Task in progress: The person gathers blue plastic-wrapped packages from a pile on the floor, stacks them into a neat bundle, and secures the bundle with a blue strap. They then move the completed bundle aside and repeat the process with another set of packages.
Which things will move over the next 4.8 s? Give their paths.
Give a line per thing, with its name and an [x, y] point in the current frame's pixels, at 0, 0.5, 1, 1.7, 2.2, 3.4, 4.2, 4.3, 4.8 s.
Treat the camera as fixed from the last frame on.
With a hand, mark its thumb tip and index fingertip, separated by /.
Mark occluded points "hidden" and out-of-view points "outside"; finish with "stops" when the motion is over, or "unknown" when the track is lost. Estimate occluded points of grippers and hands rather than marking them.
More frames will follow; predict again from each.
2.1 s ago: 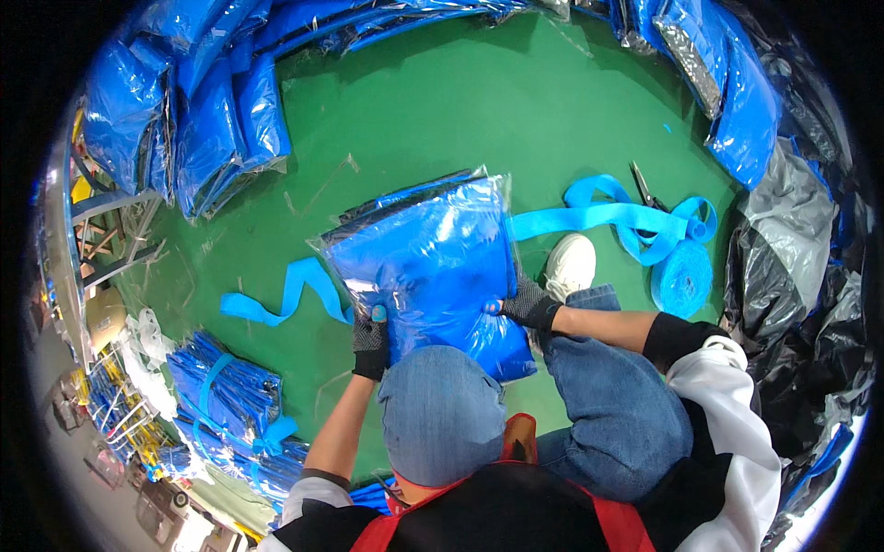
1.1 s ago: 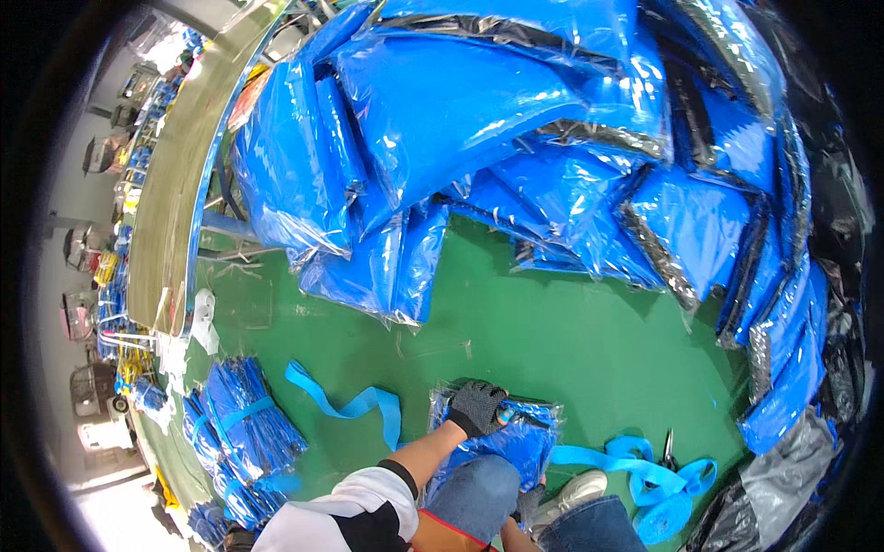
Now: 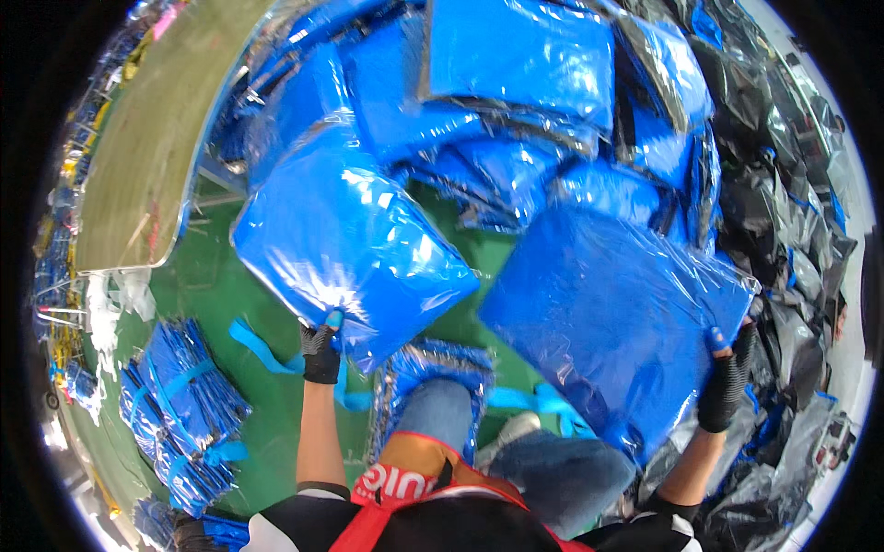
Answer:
stack of blue wrapped packages: [431, 379] [431, 379] [431, 379] [431, 379] [431, 379] [466, 394] [436, 383] stops
blue wrapped package: [352, 248] [355, 286] [418, 391] hidden hidden hidden hidden hidden hidden
blue wrapped package: [615, 324] [418, 280] [418, 288] [395, 383] [420, 423] [456, 398] [431, 388] stops
blue wrapped package: [518, 55] [518, 55] [518, 55] [518, 55] [518, 55] [518, 55] [604, 312] [590, 313] [624, 342]
left hand: [336, 319]/[319, 300] [360, 308]/[367, 297] [369, 266]/[378, 271] [317, 424]/[327, 405] [368, 436]/[334, 398] [435, 393]/[429, 352] [526, 360]/[512, 358] [521, 361]/[502, 358] [526, 354]/[514, 338]
right hand: [717, 333]/[729, 307] [472, 269]/[495, 252] [485, 282]/[469, 274] [471, 453]/[483, 419] [455, 457]/[476, 423] [493, 413]/[498, 405] [595, 329]/[595, 313] [582, 319]/[591, 300] [638, 339]/[624, 328]

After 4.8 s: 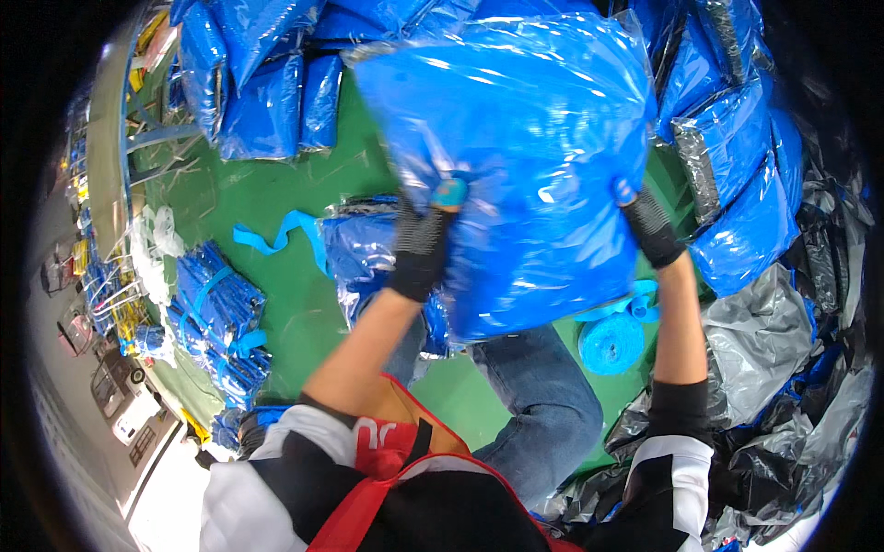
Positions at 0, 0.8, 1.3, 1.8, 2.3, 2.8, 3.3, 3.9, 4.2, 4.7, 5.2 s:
stack of blue wrapped packages: [366, 255] [374, 275] [403, 260] [395, 248] [404, 247] [417, 262] stops
blue wrapped package: [511, 172] [368, 289] [399, 264] [402, 254] stops
blue wrapped package: [265, 1] [265, 1] [265, 1] [265, 1] [265, 1] outside [338, 69] [568, 116] [568, 116] [568, 116] [504, 244]
blue wrapped package: hidden hidden hidden outside outside outside outside [515, 131] [569, 159] [707, 148] [550, 152]
left hand: [439, 201]/[438, 183] [330, 296]/[297, 235] [411, 257]/[401, 198] [424, 250]/[414, 195] [387, 214]/[377, 200] [253, 77]/[260, 73] [283, 191]/[284, 165] [353, 131]/[397, 132] [505, 169]/[484, 141] [587, 166]/[595, 140] [495, 155]/[472, 127]
right hand: [613, 180]/[605, 166] [414, 336]/[463, 296] [416, 315]/[464, 295] [419, 305]/[475, 286] [451, 218]/[464, 225] outside [520, 206]/[552, 185] [581, 229]/[605, 204] [626, 170]/[631, 172] [684, 212]/[752, 180] [586, 196]/[597, 185]

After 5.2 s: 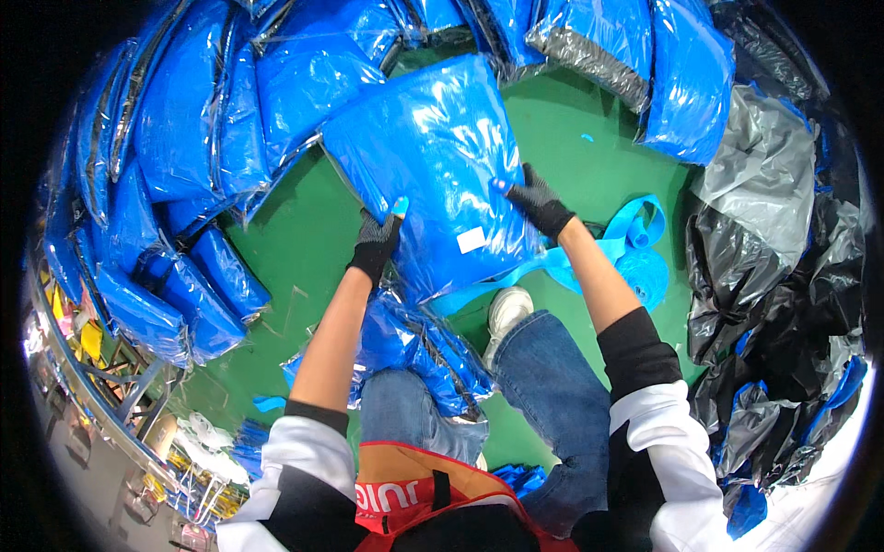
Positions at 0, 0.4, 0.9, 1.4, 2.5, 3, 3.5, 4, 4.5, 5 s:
stack of blue wrapped packages: [407, 352] [407, 352] [407, 352] [372, 396] [375, 350] [369, 359] [376, 355] [361, 370] stops
light blue strap: [532, 266] [532, 266] [532, 266] [532, 266] [532, 266] [532, 266] [532, 266] [532, 266] [460, 338] [352, 483]
blue wrapped package: [431, 177] [483, 190] [343, 426] [369, 424] [367, 352] [353, 363] [365, 361] [356, 374] stops
left hand: [395, 207]/[360, 195] [373, 179]/[392, 170] [304, 468]/[311, 443] [322, 428]/[258, 398] [369, 342]/[321, 304] [328, 366]/[322, 369] [338, 320]/[321, 303] [261, 347]/[260, 342] [297, 400]/[305, 403] [386, 528]/[365, 507]
right hand: [503, 184]/[509, 157] [529, 115]/[516, 115] [406, 450]/[410, 378] [419, 416]/[431, 360] [419, 363]/[463, 325] [334, 293]/[357, 277] [453, 384]/[487, 359] [516, 300]/[523, 292] [520, 269]/[507, 263] [372, 496]/[341, 455]

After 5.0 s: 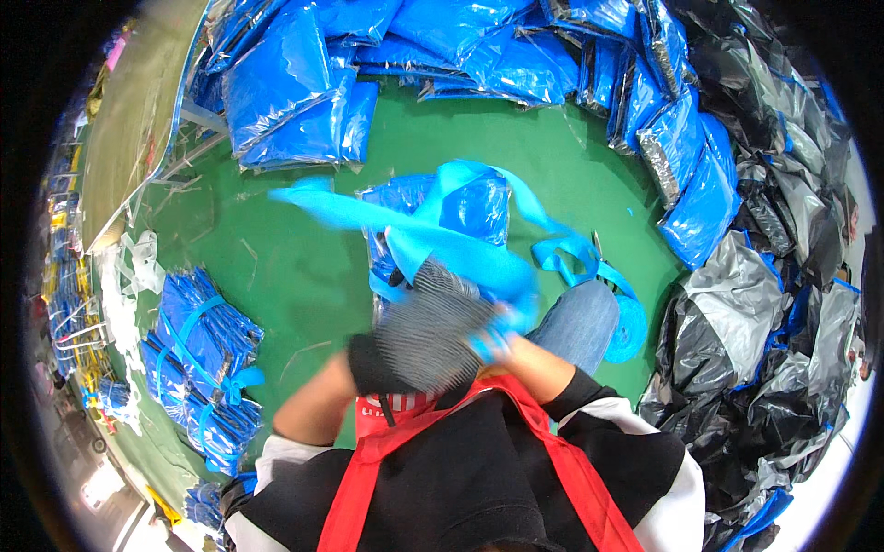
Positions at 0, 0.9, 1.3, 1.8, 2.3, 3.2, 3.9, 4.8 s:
stack of blue wrapped packages: [439, 221] [439, 221] [439, 221] [439, 221] [439, 221] [466, 287] [462, 287] [403, 286]
light blue strap: [449, 248] [464, 311] [464, 306] [477, 254] [437, 260] [508, 291] [478, 290] [410, 272]
left hand: [440, 324]/[438, 283] [446, 365]/[430, 366] [430, 353]/[434, 325] [400, 246]/[421, 242] [401, 378]/[399, 368] [440, 375]/[437, 376] [442, 379]/[441, 381] [347, 347]/[344, 344]
right hand: [399, 322]/[412, 252] [703, 371]/[693, 371] [524, 318]/[516, 333] [470, 315]/[465, 329] [420, 147]/[426, 143] [491, 195]/[489, 200] [492, 184]/[499, 188] [466, 196]/[455, 208]

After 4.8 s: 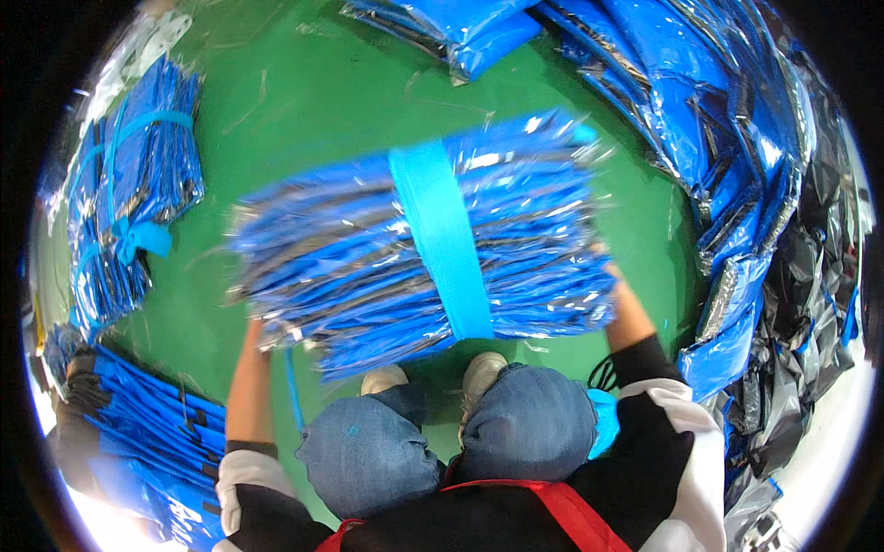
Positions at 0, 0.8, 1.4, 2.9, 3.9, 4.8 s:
stack of blue wrapped packages: [425, 246] [419, 219] [424, 248] [410, 214] stops
light blue strap: [442, 235] [445, 217] [450, 254] [414, 385] [417, 331] [360, 329]
left hand: [291, 277]/[289, 271] [269, 303]/[268, 278] [292, 372]/[300, 337] [260, 313]/[272, 310] [296, 311]/[304, 314] [310, 305]/[316, 288]
right hand: [591, 195]/[564, 198] [558, 215]/[569, 174] [532, 310]/[547, 298] [575, 236]/[575, 274] [496, 214]/[505, 240] [298, 274]/[296, 262]

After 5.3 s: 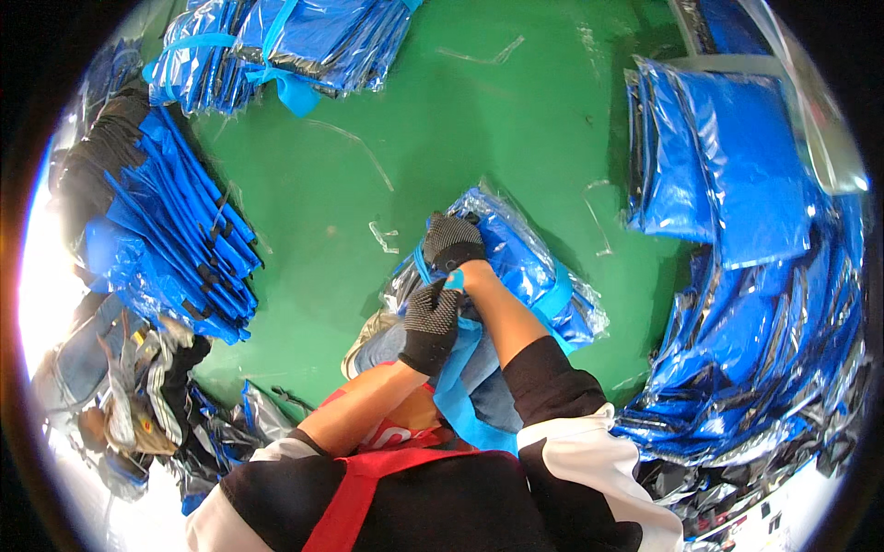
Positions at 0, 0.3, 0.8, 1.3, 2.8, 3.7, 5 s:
light blue strap: [459, 338] [473, 341] [485, 309] [467, 310] [492, 308] [438, 272] [441, 286]
left hand: [456, 281]/[462, 289] [487, 298]/[479, 301] [452, 300]/[451, 278] [425, 279]/[434, 268] [447, 286]/[444, 271] [449, 279]/[454, 254] [416, 262]/[424, 250]
right hand: [433, 233]/[435, 228] [428, 243]/[429, 233] [414, 256]/[428, 207] [453, 292]/[443, 292] [468, 270]/[467, 266] [407, 219]/[422, 237] [458, 277]/[453, 267]

